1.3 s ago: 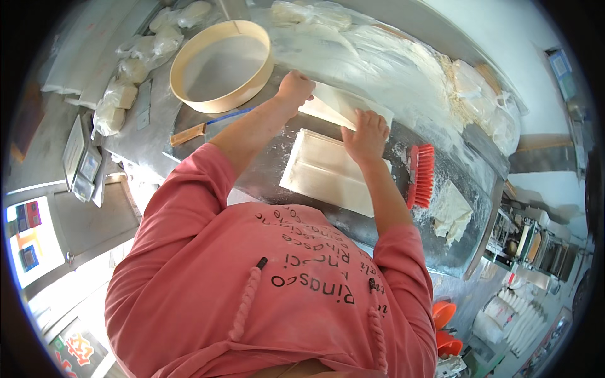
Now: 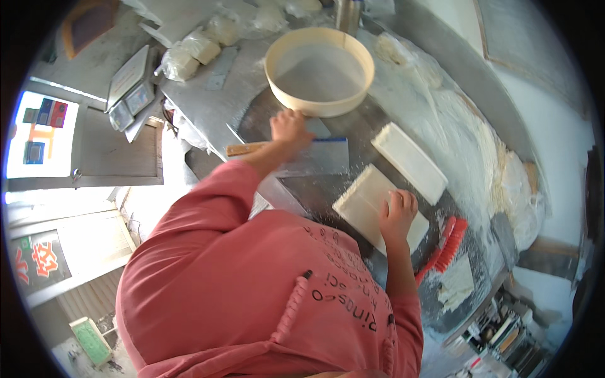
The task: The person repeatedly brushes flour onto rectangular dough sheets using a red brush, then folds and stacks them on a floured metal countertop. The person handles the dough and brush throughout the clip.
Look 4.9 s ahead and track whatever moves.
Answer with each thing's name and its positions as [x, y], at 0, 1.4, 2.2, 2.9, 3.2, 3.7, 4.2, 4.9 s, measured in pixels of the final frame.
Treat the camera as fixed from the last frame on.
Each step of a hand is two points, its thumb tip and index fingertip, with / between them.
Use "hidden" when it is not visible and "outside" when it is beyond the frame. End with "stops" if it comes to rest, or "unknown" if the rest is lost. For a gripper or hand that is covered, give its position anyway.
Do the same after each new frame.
small gray square plate: [317, 128] [422, 166] [422, 162] [310, 127] [303, 117] stops
rectangular dough sheet: [411, 163] [411, 163] [411, 163] [411, 163] [411, 163] [409, 161] [412, 161] [429, 168]
left hand: [311, 134]/[298, 118] [403, 155]/[409, 134] [379, 139]/[383, 121] [269, 155]/[274, 141] [299, 122]/[300, 116] [379, 146]/[379, 136] [387, 140]/[385, 132] [411, 120]/[414, 115]
right hand: [386, 202]/[391, 192] [422, 169]/[422, 178] [421, 170]/[422, 180] [330, 132]/[328, 129] [406, 159]/[415, 143] [412, 187]/[430, 171] [411, 187]/[429, 172] [467, 200]/[468, 184]

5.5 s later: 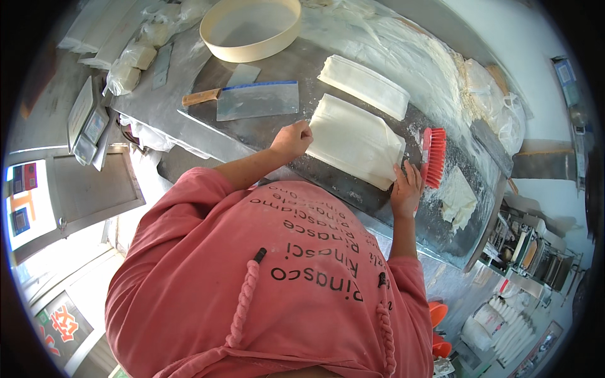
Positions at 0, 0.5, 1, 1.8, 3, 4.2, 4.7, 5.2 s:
red brush: [432, 159] [432, 159] [432, 159] [432, 159] [356, 142] [437, 160] stops
left hand: [310, 138]/[307, 136] [308, 141]/[306, 139] [324, 149]/[332, 122] [324, 148]/[336, 125] [316, 147]/[329, 125] [332, 74]/[324, 76] [326, 75]/[319, 75] [335, 65]/[333, 67]
right hand: [399, 180]/[397, 166] [398, 185]/[396, 172] [373, 159]/[380, 143] [389, 191]/[403, 179] [358, 194]/[355, 193] [376, 117]/[385, 104] [388, 112]/[398, 107] [400, 115]/[406, 118]

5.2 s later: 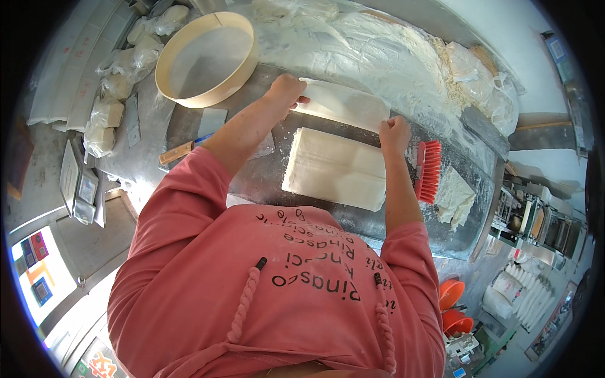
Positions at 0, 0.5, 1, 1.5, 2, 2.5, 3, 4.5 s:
red brush: [427, 173] [427, 173] [427, 173] [427, 173] [425, 177] [299, 180] [331, 183] [414, 193]
rectangular dough sheet: [343, 103] [344, 100] [352, 150] [336, 186] [342, 191] stops
rectangular dough sheet: hidden hidden [342, 101] [342, 101] [342, 101] [342, 101] [342, 101] [371, 84]
left hand: [304, 87]/[302, 89] [306, 75]/[307, 70] [302, 142]/[305, 138] [294, 177]/[289, 173] [294, 188]/[303, 165] [286, 186]/[294, 163] [290, 188]/[299, 166] [323, 56]/[319, 52]
right hand: [383, 122]/[390, 124] [380, 115]/[383, 102] [407, 181]/[399, 165] [387, 202]/[380, 185] [407, 213]/[421, 210] [331, 221]/[330, 221] [353, 232]/[352, 231] [425, 108]/[420, 97]

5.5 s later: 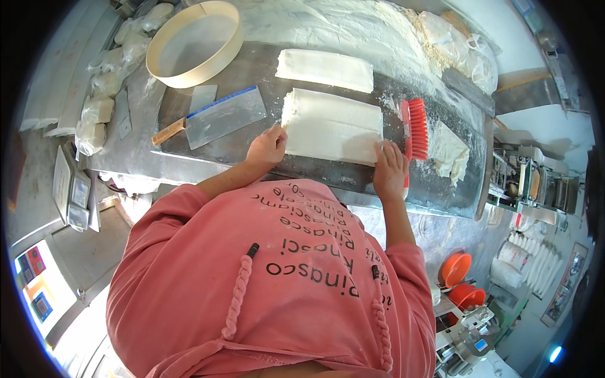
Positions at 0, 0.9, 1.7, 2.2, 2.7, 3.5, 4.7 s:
red brush: [414, 132] [385, 136] [412, 130] [411, 128] [411, 128] [411, 128] [372, 134]
rectangular dough sheet: [325, 70] [325, 70] [329, 69] [328, 65] [325, 56] [330, 137] [331, 134]
left hand: [283, 141]/[282, 138] [294, 142]/[296, 115] [289, 69]/[283, 70] [286, 65]/[282, 69] [297, 42]/[294, 42] [285, 140]/[282, 137] [292, 144]/[295, 119]
right hand: [382, 162]/[381, 145] [389, 176]/[384, 179] [400, 172]/[416, 163] [337, 99]/[346, 79] [354, 77]/[356, 64] [382, 158]/[371, 143] [383, 172]/[378, 176]

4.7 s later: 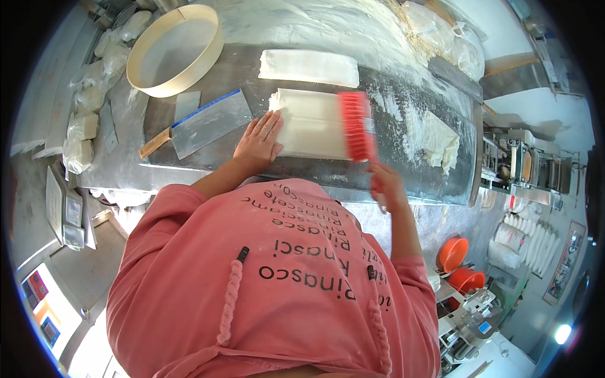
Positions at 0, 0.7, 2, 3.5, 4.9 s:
red brush: [359, 129] [406, 122] [406, 122] [406, 122] [401, 125]
rectangular dough sheet: [309, 68] [309, 68] [301, 48] [319, 134] [319, 134]
rectangular dough sheet: hidden hidden [299, 63] [299, 63] [311, 67]
left hand: [279, 145]/[280, 120] [317, 143]/[321, 112] [277, 38]/[272, 40] [285, 146]/[286, 123] [271, 73]/[263, 74]
right hand: [373, 166]/[368, 171] [341, 135]/[354, 111] [326, 69]/[329, 54] [381, 155]/[392, 142] [396, 159]/[403, 162]

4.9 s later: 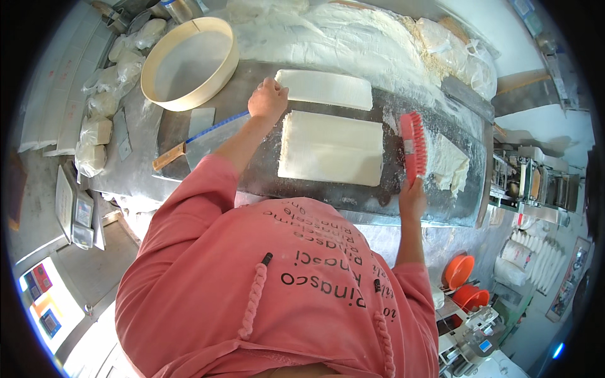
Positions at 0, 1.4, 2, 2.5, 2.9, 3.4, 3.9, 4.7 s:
red brush: [412, 147] [407, 149] [407, 149] [407, 149] [407, 149] [379, 139] [413, 150] [413, 147]
rectangular dough sheet: [325, 89] [348, 80] [333, 160] stops
left hand: [285, 92]/[278, 93] [298, 70]/[299, 66] [290, 164]/[291, 161] [291, 168]/[290, 166] [287, 169]/[286, 164] [297, 181]/[301, 150] [302, 170]/[304, 146] [315, 166]/[316, 136]
right hand: [406, 182]/[413, 185] [407, 104]/[402, 93] [379, 183]/[373, 170] [380, 184]/[373, 170] [387, 185]/[393, 170] [380, 189]/[380, 189] [411, 193]/[411, 194] [336, 166]/[349, 140]

